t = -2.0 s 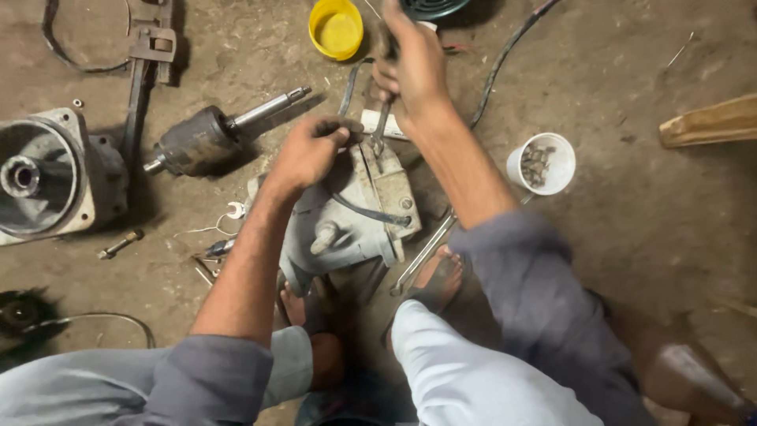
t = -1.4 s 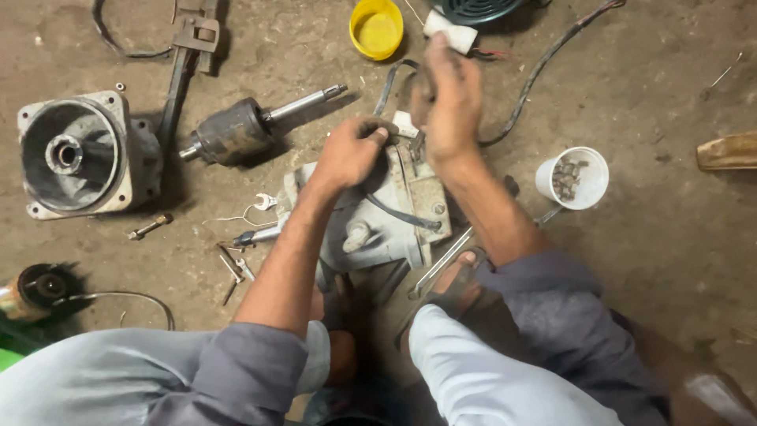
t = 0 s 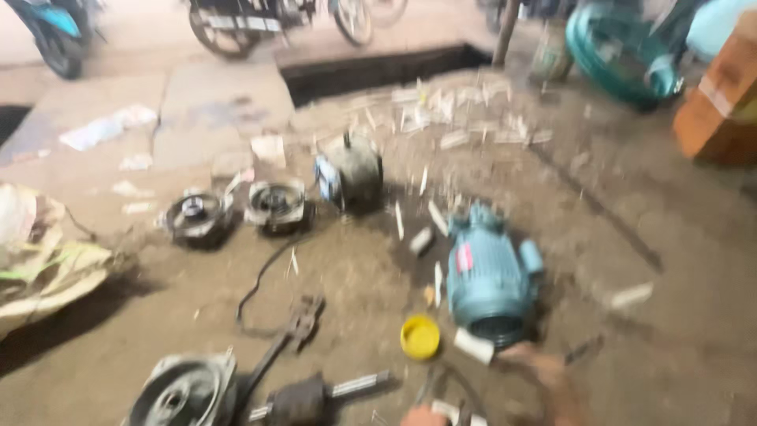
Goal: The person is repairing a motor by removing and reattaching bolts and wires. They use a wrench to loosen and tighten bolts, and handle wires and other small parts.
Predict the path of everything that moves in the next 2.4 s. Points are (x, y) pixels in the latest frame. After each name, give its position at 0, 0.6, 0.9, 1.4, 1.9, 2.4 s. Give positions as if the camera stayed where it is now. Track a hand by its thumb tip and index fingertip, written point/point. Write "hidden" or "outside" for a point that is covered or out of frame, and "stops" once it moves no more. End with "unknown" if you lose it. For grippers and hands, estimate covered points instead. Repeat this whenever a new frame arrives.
right hand: (509, 339)/(530, 316) (465, 425)/(485, 384) (440, 377)/(451, 347) (480, 399)/(478, 398) outside outside

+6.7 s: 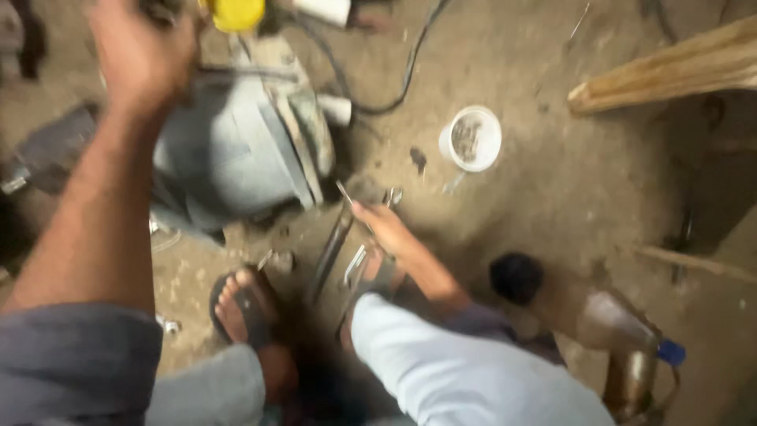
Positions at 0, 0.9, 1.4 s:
short dark wrench: (349, 199) (452, 213) (452, 213)
left hand: (196, 9)/(176, 7) (192, 13)/(167, 33) (218, 31)/(194, 28)
right hand: (352, 206)/(352, 216) (459, 152)/(478, 112) (450, 153)/(472, 132)

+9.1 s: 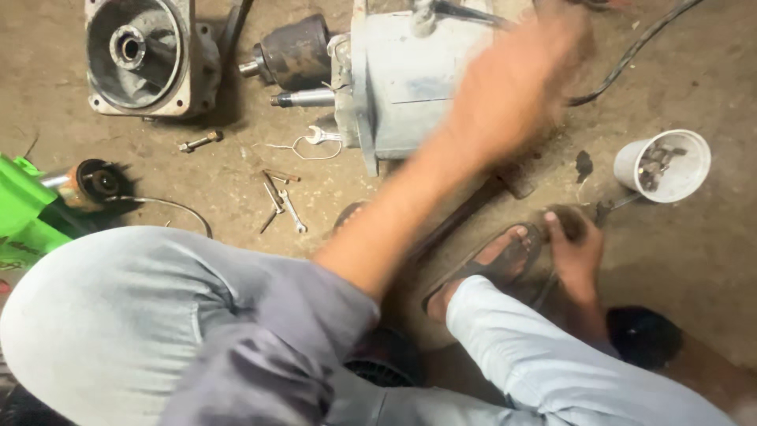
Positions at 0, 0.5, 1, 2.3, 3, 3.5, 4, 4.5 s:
hammer: (467, 207) (467, 207) (485, 197) (482, 199) stops
left hand: (580, 109)/(601, 55) (514, 214)/(525, 198) (466, 228)/(465, 195) (453, 232)/(464, 198) stops
right hand: (546, 211)/(553, 202) (517, 232)/(526, 219) (533, 192)/(544, 186) (536, 190)/(553, 183) (539, 187)/(556, 185) (535, 195)/(544, 187) (543, 186)/(562, 181) (533, 196)/(562, 189)

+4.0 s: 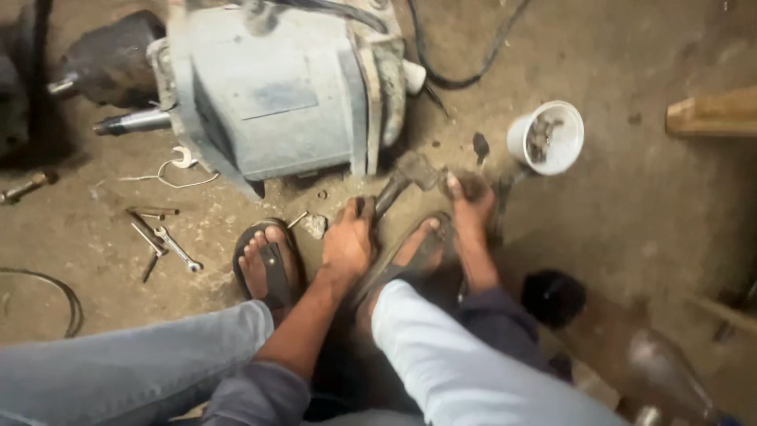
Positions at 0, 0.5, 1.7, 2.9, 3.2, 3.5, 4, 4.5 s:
grey electric motor: (278, 92) (278, 92) (278, 92) (278, 92) (293, 85) (289, 91) (300, 80) (300, 81)
hammer: (388, 198) (387, 196) (387, 196) (387, 185) (368, 212) stops
small metal bolt: (447, 176) (437, 180) (438, 179) (396, 157) (405, 99) (390, 83) (401, 80) (406, 77)
left hand: (365, 241)/(369, 199) (366, 238)/(368, 200) (366, 238)/(369, 200) (381, 200)/(379, 186) (357, 94)/(331, 19) (360, 141)/(340, 34) (354, 119)/(335, 71) (352, 117)/(332, 71)
right hand: (444, 173)/(460, 165) (438, 183)/(463, 172) (438, 176)/(453, 167) (407, 165)/(412, 151) (419, 107)/(424, 92) (400, 87)/(404, 75) (406, 73)/(411, 71) (412, 68)/(417, 53)

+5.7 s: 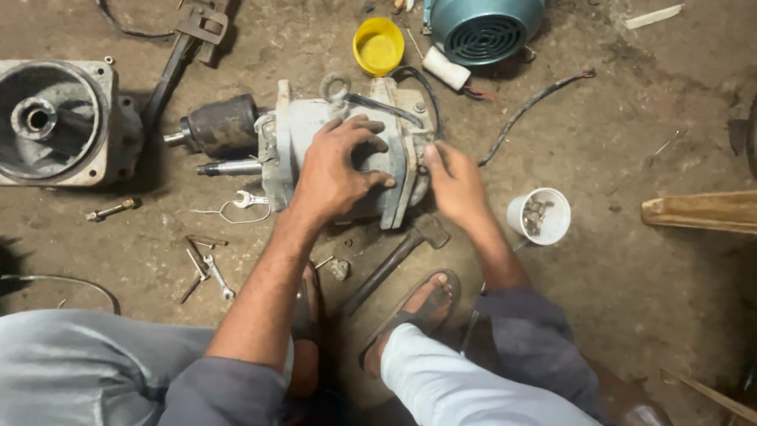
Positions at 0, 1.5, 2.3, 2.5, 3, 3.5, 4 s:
right hand: (429, 147)/(427, 149) (426, 154)/(428, 151) (424, 153)/(426, 150) (427, 147)/(426, 159) (430, 147)/(429, 147) (427, 152)/(429, 144) (422, 165)/(423, 148)

